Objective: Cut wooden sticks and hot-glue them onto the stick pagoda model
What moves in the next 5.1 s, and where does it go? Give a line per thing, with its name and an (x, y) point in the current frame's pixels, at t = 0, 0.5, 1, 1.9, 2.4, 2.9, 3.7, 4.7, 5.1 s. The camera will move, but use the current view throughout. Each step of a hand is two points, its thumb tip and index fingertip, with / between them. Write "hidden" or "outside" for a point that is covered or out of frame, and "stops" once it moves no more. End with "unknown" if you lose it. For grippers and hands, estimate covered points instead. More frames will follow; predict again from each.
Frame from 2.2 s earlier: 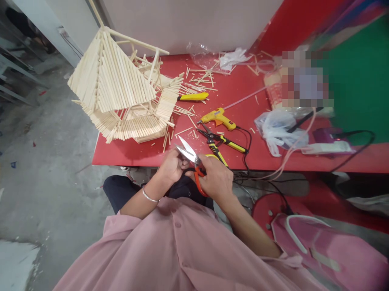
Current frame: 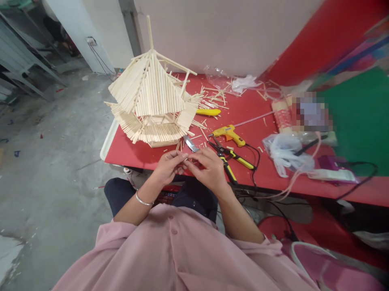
yellow hot glue gun: (229, 133) (226, 134) (273, 103) (159, 79) (142, 80) (141, 78) (145, 73) (146, 76) (148, 78)
short wooden stick piece: (186, 158) (152, 148) (136, 119) (139, 117) (140, 117) (139, 118) (141, 116) stops
left hand: (189, 154)/(185, 159) (154, 143)/(155, 151) (140, 117)/(136, 125) (141, 119)/(136, 126) (142, 120)/(139, 125) (142, 119)/(138, 126) (144, 118)/(141, 124) stops
right hand: (186, 161)/(185, 159) (230, 141)/(236, 143) (257, 118)/(266, 126) (171, 100)/(174, 65) (157, 87)/(147, 51) (156, 87)/(147, 52) (159, 81)/(152, 43) (161, 81)/(156, 52) (165, 84)/(158, 55)

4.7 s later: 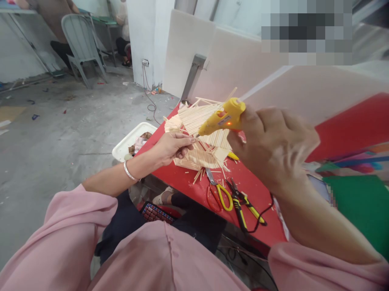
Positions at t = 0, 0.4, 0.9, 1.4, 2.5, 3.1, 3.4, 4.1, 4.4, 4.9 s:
yellow hot glue gun: (224, 117) (225, 119) (225, 120) (226, 118) (224, 119) (225, 119) (226, 120) (226, 120) (235, 119) (262, 163)
left hand: (195, 139)/(192, 144) (195, 140)/(193, 143) (196, 140)/(193, 143) (196, 139)/(193, 143) (193, 142)/(193, 143) (195, 139)/(193, 145) (195, 139)/(193, 144) (191, 141)/(192, 142) (189, 141)/(191, 140) (182, 155)/(181, 158)
right hand: (237, 126)/(240, 107) (239, 129)/(239, 109) (238, 130)/(238, 112) (241, 128)/(238, 110) (236, 129)/(238, 110) (238, 129)/(240, 110) (238, 130)/(240, 112) (239, 129)/(243, 111) (238, 129)/(254, 113) (271, 176)/(273, 168)

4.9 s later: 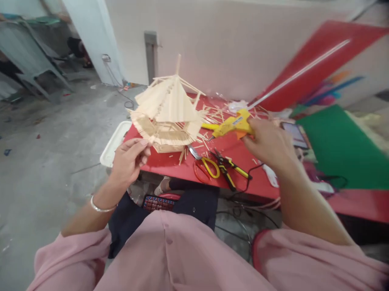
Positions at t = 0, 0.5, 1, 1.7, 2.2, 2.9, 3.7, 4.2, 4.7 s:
yellow hot glue gun: (235, 125) (238, 138) (241, 146) (241, 146) (241, 146) (241, 146) (241, 146) (241, 146) (267, 129)
left hand: (150, 141)/(151, 145) (195, 170)/(190, 174) (175, 158)/(177, 159) (209, 158)/(210, 159) (221, 153)/(224, 152) (220, 141)/(220, 137) (232, 144)/(226, 153) (179, 141)/(175, 150) (150, 128)/(148, 132)

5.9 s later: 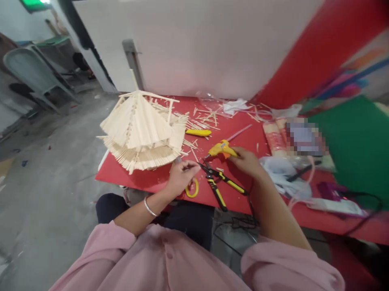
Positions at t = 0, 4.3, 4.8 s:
yellow hot glue gun: (222, 150) (235, 154) (235, 154)
crumpled white tissue: (235, 106) (234, 106) (236, 116)
left hand: (202, 167)/(199, 168) (229, 151)/(229, 134) (223, 150)/(221, 143)
right hand: (229, 156)/(226, 151) (233, 112)/(230, 106) (233, 123)/(228, 121)

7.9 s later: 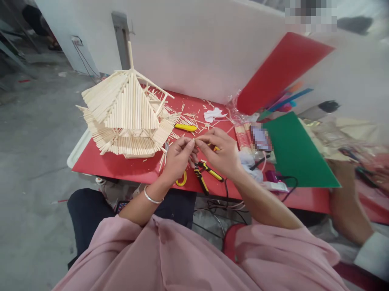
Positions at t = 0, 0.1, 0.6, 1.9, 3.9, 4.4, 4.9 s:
yellow hot glue gun: (216, 150) (216, 150) (216, 150) (216, 150) (189, 92) (113, 97) (110, 96)
short wooden stick piece: (195, 140) (196, 143) (157, 160) (101, 140) (103, 135) (109, 128) (112, 127)
left hand: (197, 140)/(195, 147) (199, 144)/(195, 150) (159, 165)/(159, 168) (104, 143)/(100, 143) (102, 130)/(99, 136) (108, 129)/(106, 135) (114, 128)/(110, 133)
right hand: (197, 141)/(193, 142) (198, 144)/(194, 145) (161, 162)/(153, 158) (135, 149)/(129, 143) (184, 115)/(190, 113) (123, 109)/(129, 81) (118, 108)/(127, 82)

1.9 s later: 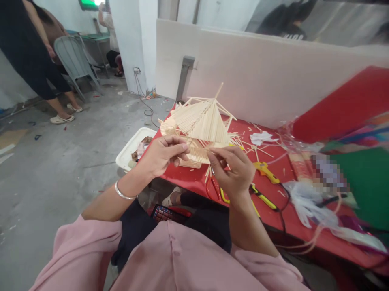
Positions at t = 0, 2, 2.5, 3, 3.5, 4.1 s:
yellow hot glue gun: (265, 171) (280, 116) (210, 115) (207, 114) stops
short wooden stick piece: (190, 144) (183, 141) (186, 136) stops
left hand: (193, 146)/(186, 145) (184, 137)/(179, 141) (185, 136)/(182, 140) (188, 136)/(185, 140) stops
right hand: (208, 155)/(206, 149) (271, 133)/(268, 132) (215, 123)/(225, 105) (214, 122)/(220, 105) stops

